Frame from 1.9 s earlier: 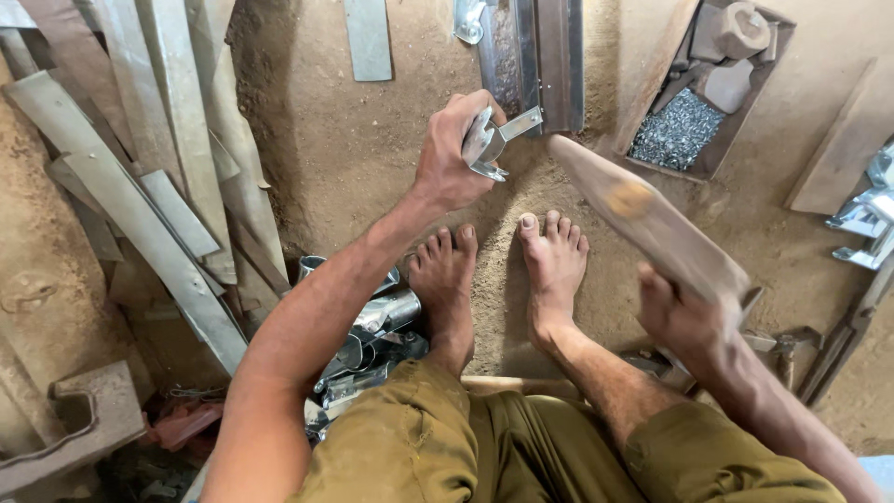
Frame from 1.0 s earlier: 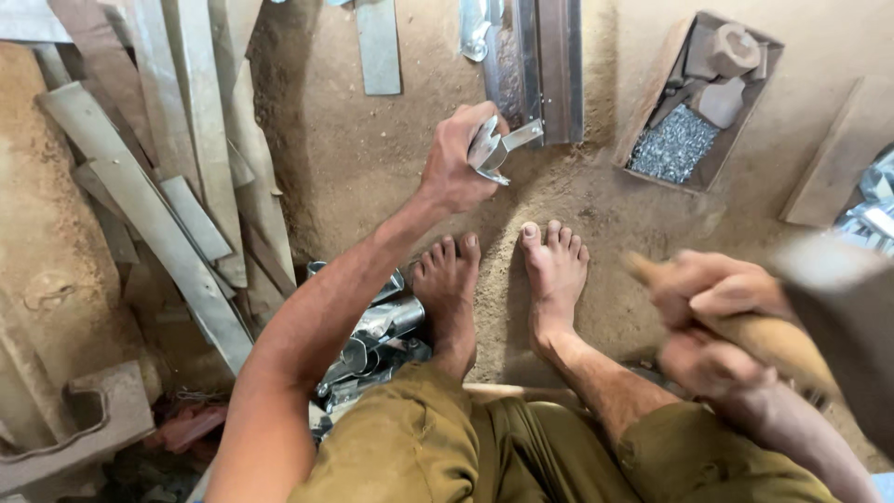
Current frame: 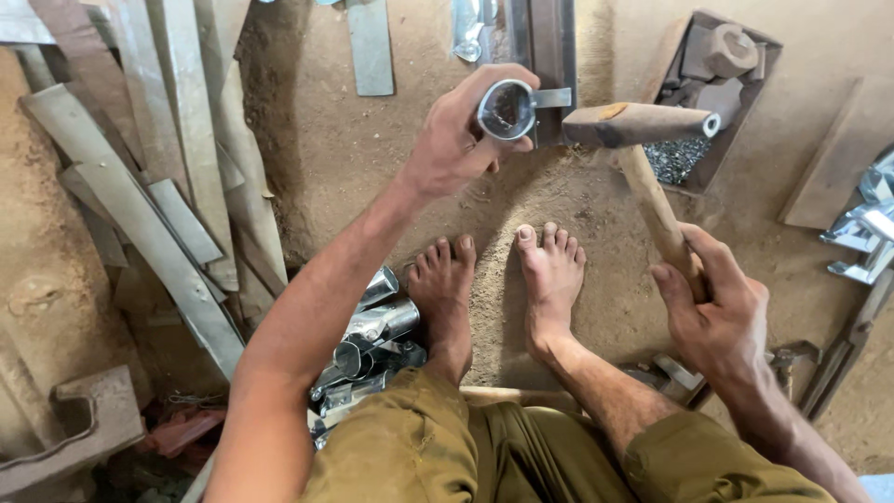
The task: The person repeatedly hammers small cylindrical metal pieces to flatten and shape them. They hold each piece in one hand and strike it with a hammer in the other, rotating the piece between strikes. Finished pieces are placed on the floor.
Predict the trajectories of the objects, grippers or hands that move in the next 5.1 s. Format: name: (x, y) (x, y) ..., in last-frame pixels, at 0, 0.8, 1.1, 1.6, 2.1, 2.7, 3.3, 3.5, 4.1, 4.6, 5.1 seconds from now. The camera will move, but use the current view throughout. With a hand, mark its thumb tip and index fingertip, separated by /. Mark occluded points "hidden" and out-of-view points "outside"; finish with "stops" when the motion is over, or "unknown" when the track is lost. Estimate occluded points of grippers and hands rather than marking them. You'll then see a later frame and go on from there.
wooden-handled hammer: (643, 168) (614, 152) (615, 158) (649, 156) (613, 141) (677, 159) (602, 209) (609, 176) (618, 165) (686, 142) (673, 88)
shiny metal cylinder with tab: (508, 110) (519, 102) (519, 103) (519, 103) (516, 101) (504, 140) (488, 151) (494, 151) (500, 149) (523, 92) (521, 85)
left hand: (525, 131)/(534, 80) (545, 137)/(536, 82) (544, 138)/(535, 80) (543, 131)/(538, 80) (545, 131)/(535, 76) (527, 167)/(503, 109) (496, 172)/(488, 136) (494, 171)/(486, 138) (498, 175)/(489, 135) (546, 122)/(539, 58) (540, 122)/(532, 50)
right hand: (656, 270)/(682, 228) (656, 252)/(674, 195) (657, 254)/(672, 199) (675, 241)/(695, 192) (658, 216)/(672, 159) (689, 238)/(713, 197) (629, 258)/(641, 211) (636, 244)/(653, 199) (639, 234)/(652, 193) (694, 244)/(715, 206) (693, 191)/(705, 151)

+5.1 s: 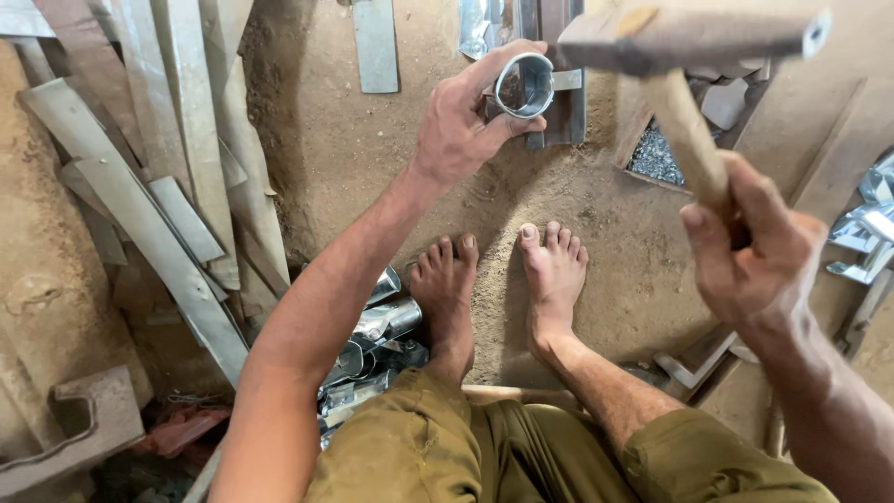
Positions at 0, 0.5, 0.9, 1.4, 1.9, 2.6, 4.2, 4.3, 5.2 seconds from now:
wooden-handled hammer: (677, 91) (658, 72) (641, 85) (665, 80) (688, 175) (637, 188) (599, 251) stops
shiny metal cylinder with tab: (525, 87) (524, 86) (523, 88) (522, 87) (488, 148) (509, 184) hidden outside hidden
shiny metal cylinder with tab: (478, 28) (478, 28) (478, 28) (478, 28) (478, 28) (478, 28) hidden hidden (488, 260)
left hand: (545, 124)/(537, 52) (542, 120)/(539, 52) (540, 121)/(531, 49) (541, 123)/(536, 52) (501, 171)/(489, 134) (509, 147)/(529, 154) unknown
right hand: (696, 194)/(709, 154) (687, 186)/(695, 151) (678, 174)/(687, 135) (694, 193)/(703, 152) (698, 262)/(711, 228) (643, 258)/(655, 224) (640, 161)/(652, 136) (637, 157)/(645, 142) (532, 155)/(542, 145)

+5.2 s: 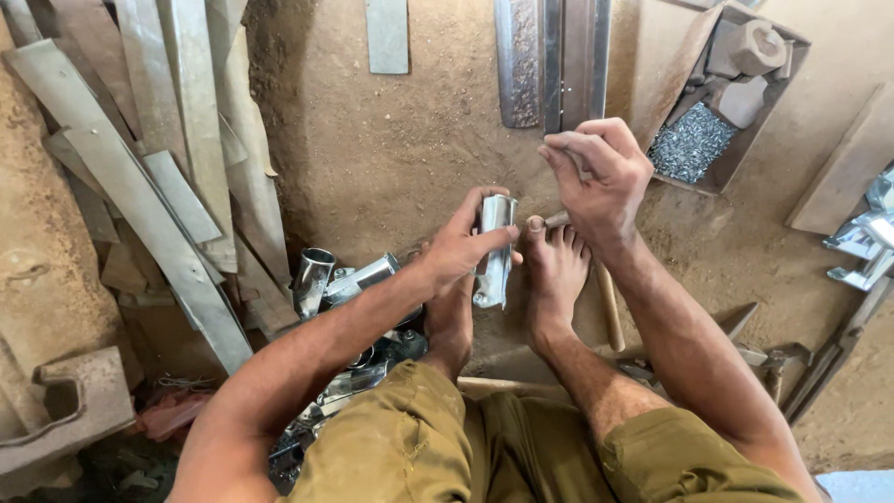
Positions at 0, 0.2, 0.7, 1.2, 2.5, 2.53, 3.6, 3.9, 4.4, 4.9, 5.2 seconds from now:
wooden-handled hammer: (601, 268) (601, 268) (601, 268) (601, 268) (602, 232) (600, 233) (649, 267) (660, 273) (630, 206) (656, 224) (575, 254)
shiny metal cylinder with tab: (493, 251) (495, 234) (516, 263) (522, 254) (519, 212) (517, 206) (518, 165) (519, 164) (521, 159) (526, 157) (500, 184)
left hand: (513, 233)/(507, 196) (520, 242)/(507, 176) (534, 278)/(523, 221) (527, 233)/(550, 195) (525, 224)/(526, 166) (522, 218)/(523, 161) (530, 167)/(530, 110) (532, 166)/(533, 108) (535, 160)/(538, 103) (537, 158)/(541, 102) (500, 194)/(492, 123)
right hand: (544, 146)/(556, 135) (547, 140)/(560, 131) (537, 260)/(536, 242) (545, 247)/(550, 233) (568, 235)/(588, 208) (562, 234)/(579, 210) (577, 228)/(594, 221) (563, 223)/(581, 223) (637, 263)/(657, 258) (573, 240)/(585, 237) (623, 275)/(635, 263)

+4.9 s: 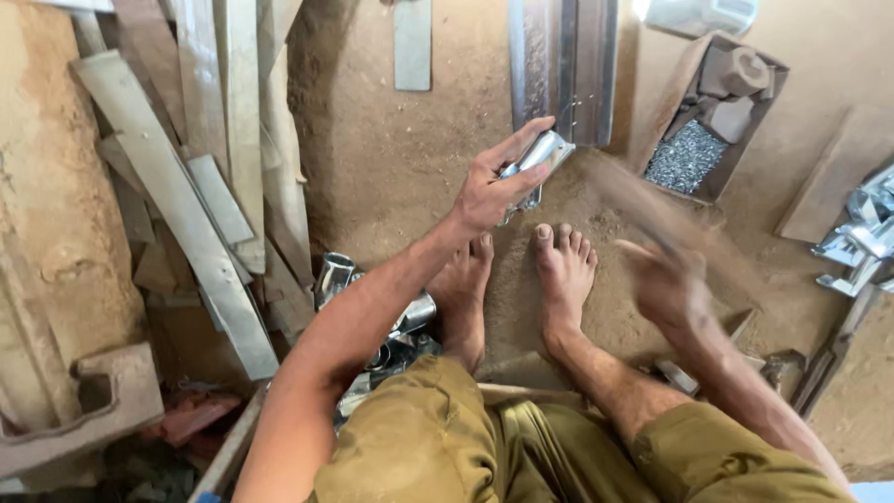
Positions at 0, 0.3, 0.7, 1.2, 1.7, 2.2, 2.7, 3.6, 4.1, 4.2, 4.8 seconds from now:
wooden-handled hammer: (657, 231) (581, 260) (581, 260) (581, 260) (581, 260) (581, 260) (581, 260) (643, 206) (608, 169) (628, 185) (628, 176)
shiny metal cylinder with tab: (536, 168) (509, 195) (504, 190) (498, 183) (503, 198) (499, 199) (500, 196) (505, 162) (506, 157) stops
left hand: (547, 170)/(550, 119) (510, 205)/(501, 139) (584, 130)/(577, 70) (515, 201)/(511, 166) (507, 206)/(522, 173) (514, 200)/(520, 170) (516, 197)/(521, 173) (519, 165)/(514, 145) (515, 158)/(511, 146) stops
right hand: (578, 249)/(588, 246) (625, 283)/(636, 272) (640, 153)/(640, 147) (573, 156)/(577, 143) (549, 158)/(560, 142) (510, 202)/(511, 173) (515, 171)/(512, 164) (649, 280)/(654, 277) (634, 244)/(646, 248) stops

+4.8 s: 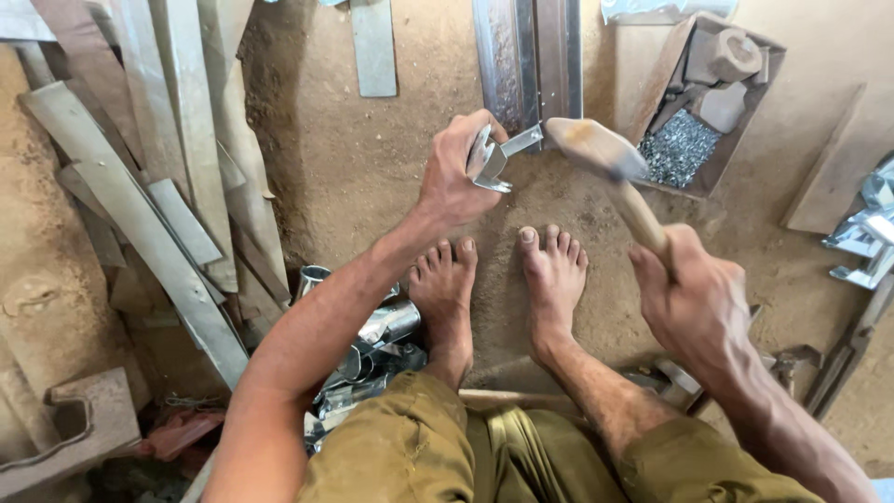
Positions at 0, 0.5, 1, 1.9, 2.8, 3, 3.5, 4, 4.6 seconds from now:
wooden-handled hammer: (619, 179) (673, 261) (623, 225) (663, 167) (640, 84) (665, 117) (645, 69) (643, 70) (655, 135)
shiny metal cylinder with tab: (492, 158) (493, 154) (487, 138) (520, 109) (524, 107) (523, 108) (522, 109) (521, 109) (511, 116)
left hand: (496, 162)/(496, 146) (493, 162)/(496, 145) (494, 173)/(497, 122) (541, 140)/(533, 72) (539, 132)/(535, 72) (541, 137)/(534, 73) (541, 137)/(533, 73) (537, 133)/(534, 74) (527, 145)/(512, 86)
right hand: (633, 250)/(647, 253) (614, 262)/(625, 252) (626, 272)/(642, 277) (674, 264)/(705, 203) (690, 191)/(693, 150) (690, 195)/(695, 155) (680, 181)/(688, 143) (680, 192)/(684, 160) (675, 239)/(693, 196)

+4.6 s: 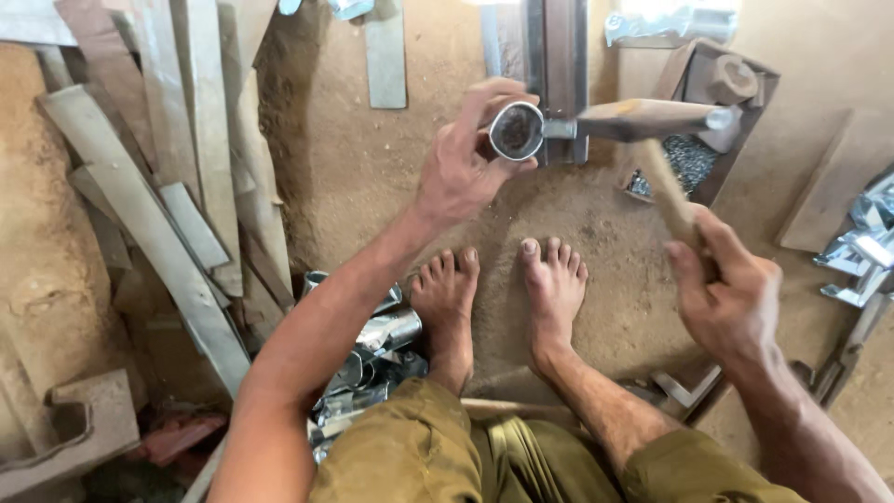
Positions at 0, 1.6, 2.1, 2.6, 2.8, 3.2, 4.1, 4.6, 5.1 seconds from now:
wooden-handled hammer: (655, 154) (586, 247) stops
shiny metal cylinder with lugs: (349, 6) hidden (440, 83) (476, 180) (470, 171) (433, 212) (529, 266) stops
shiny metal cylinder with lugs: hidden hidden (371, 53) (416, 106) stops
left hand: (533, 159)/(519, 103) outside (439, 106)/(414, 104) (493, 226)/(448, 182) (483, 212)/(449, 166) (431, 182)/(437, 153) (516, 246)/(534, 207) (502, 234)/(534, 209) (508, 244)/(531, 206)
right hand: (673, 253)/(691, 213) (648, 189)/(665, 166) (648, 172)/(655, 167) (592, 187)/(594, 179) (534, 179)/(540, 173) (539, 171)/(548, 161) (545, 267)/(543, 248) (540, 256)/(544, 239) (536, 260)/(542, 240)

